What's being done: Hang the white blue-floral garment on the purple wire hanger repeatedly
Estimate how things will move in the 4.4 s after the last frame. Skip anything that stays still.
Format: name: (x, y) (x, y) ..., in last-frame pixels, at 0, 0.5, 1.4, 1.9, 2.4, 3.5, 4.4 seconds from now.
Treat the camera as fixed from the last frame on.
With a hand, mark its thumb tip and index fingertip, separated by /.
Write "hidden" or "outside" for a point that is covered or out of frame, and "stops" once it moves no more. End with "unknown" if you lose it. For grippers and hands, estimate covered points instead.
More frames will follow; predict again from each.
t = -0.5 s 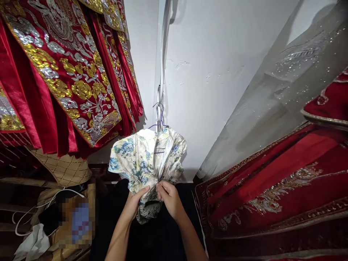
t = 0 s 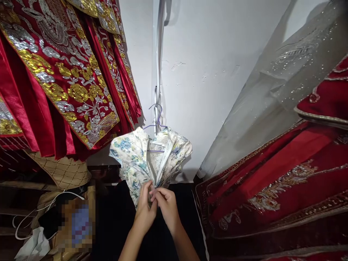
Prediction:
white blue-floral garment: (150, 163) (149, 163) (143, 165) (164, 182) (163, 205) (147, 177) (154, 173)
left hand: (155, 197)/(151, 181) (155, 194)/(158, 190) (103, 138)/(107, 141) (150, 174)/(152, 177) (154, 178)/(162, 165) (118, 155)/(121, 155) (137, 134)/(142, 132)
right hand: (154, 191)/(151, 197) (167, 149)/(162, 152) (156, 169)/(156, 178) (161, 193)/(162, 209) (156, 202)/(152, 199) (169, 161)/(172, 163) (183, 160)/(182, 145)

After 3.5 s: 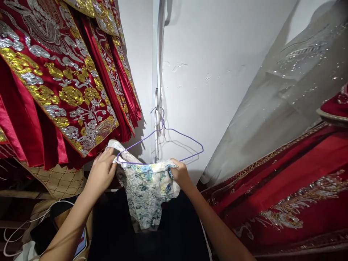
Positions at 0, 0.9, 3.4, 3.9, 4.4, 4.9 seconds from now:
white blue-floral garment: (147, 187) (155, 184) (140, 185) (160, 172) (146, 176) (150, 167)
purple wire hanger: (161, 142) (162, 140) hidden (160, 140) (148, 143) (148, 143)
left hand: (116, 162)/(119, 162) (136, 140)/(142, 137) unknown
right hand: (172, 169)/(174, 171) (187, 168)/(185, 151) (193, 125)/(191, 128) (208, 150)/(204, 151) (158, 183)/(157, 196) (157, 191)/(158, 203)

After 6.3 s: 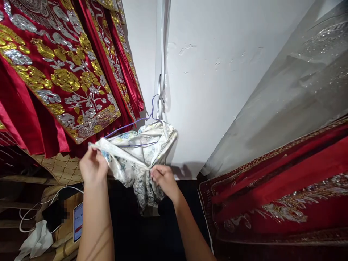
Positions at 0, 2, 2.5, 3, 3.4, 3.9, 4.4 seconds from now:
white blue-floral garment: (140, 159) (150, 172) (164, 167) (166, 163) (161, 160) (109, 206) (155, 155)
purple wire hanger: (147, 129) (165, 129) (160, 126) (156, 123) (136, 121) (142, 146) (158, 125)
left hand: (99, 147)/(101, 146) (135, 142)/(135, 138) (131, 128)/(135, 127) (130, 132)/(127, 131) (137, 124)/(133, 129) (171, 138)/(173, 138) (142, 165)/(141, 158)
right hand: (152, 171)/(152, 178) (168, 159)/(166, 161) (201, 143)/(198, 138) (193, 144)/(185, 144) (222, 126)/(182, 133) (164, 173)/(164, 148) (181, 146)/(183, 122)

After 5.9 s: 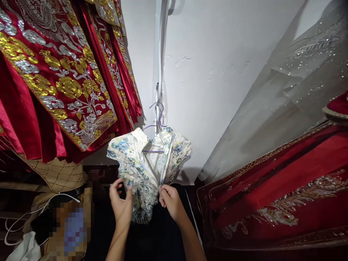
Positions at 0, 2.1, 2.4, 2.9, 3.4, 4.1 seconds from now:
white blue-floral garment: (148, 167) (161, 172) (156, 188) (156, 208) (165, 171) (144, 184)
left hand: (132, 185)/(125, 178) (146, 186)/(143, 189) (147, 178)/(150, 182) (156, 177)/(157, 173) (146, 172)/(149, 162) (130, 174)/(125, 182)
right hand: (158, 188)/(162, 197) (171, 185)/(171, 196) (163, 192)/(165, 201) (154, 196)/(151, 189) (167, 148)/(165, 142) (165, 143)/(163, 147)

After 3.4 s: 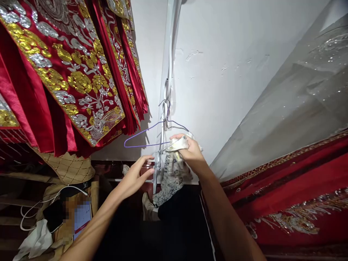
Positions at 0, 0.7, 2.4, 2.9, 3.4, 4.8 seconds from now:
white blue-floral garment: (173, 170) (151, 182) (173, 165) (164, 168) hidden (170, 157)
purple wire hanger: (159, 132) (159, 132) (166, 126) (162, 127) (164, 123) (164, 123)
left hand: (154, 171)/(156, 161) (137, 172)/(132, 180) (139, 133)/(144, 131) (142, 129)/(146, 127) (91, 177)/(94, 172) (67, 213)/(46, 218)
right hand: (176, 148)/(173, 141) (172, 142)/(169, 146) (217, 141)/(211, 141) unknown

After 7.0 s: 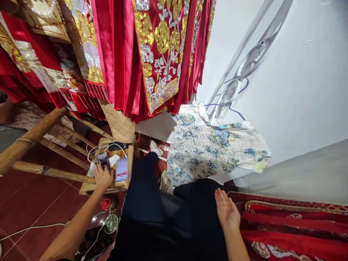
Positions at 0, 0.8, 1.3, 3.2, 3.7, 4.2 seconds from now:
white blue-floral garment: (209, 147) (209, 147) (207, 151) (199, 145) (183, 157) (187, 152)
purple wire hanger: (227, 107) (227, 107) (227, 107) hidden (242, 113) (242, 113)
left hand: (111, 171)/(106, 166) (118, 173)/(115, 165) (164, 161)/(162, 152) unknown
right hand: (227, 199)/(223, 192) (228, 196)/(223, 191) (260, 153)/(258, 148) (222, 191)/(209, 192) (212, 168)/(204, 174) (209, 164)/(204, 172)

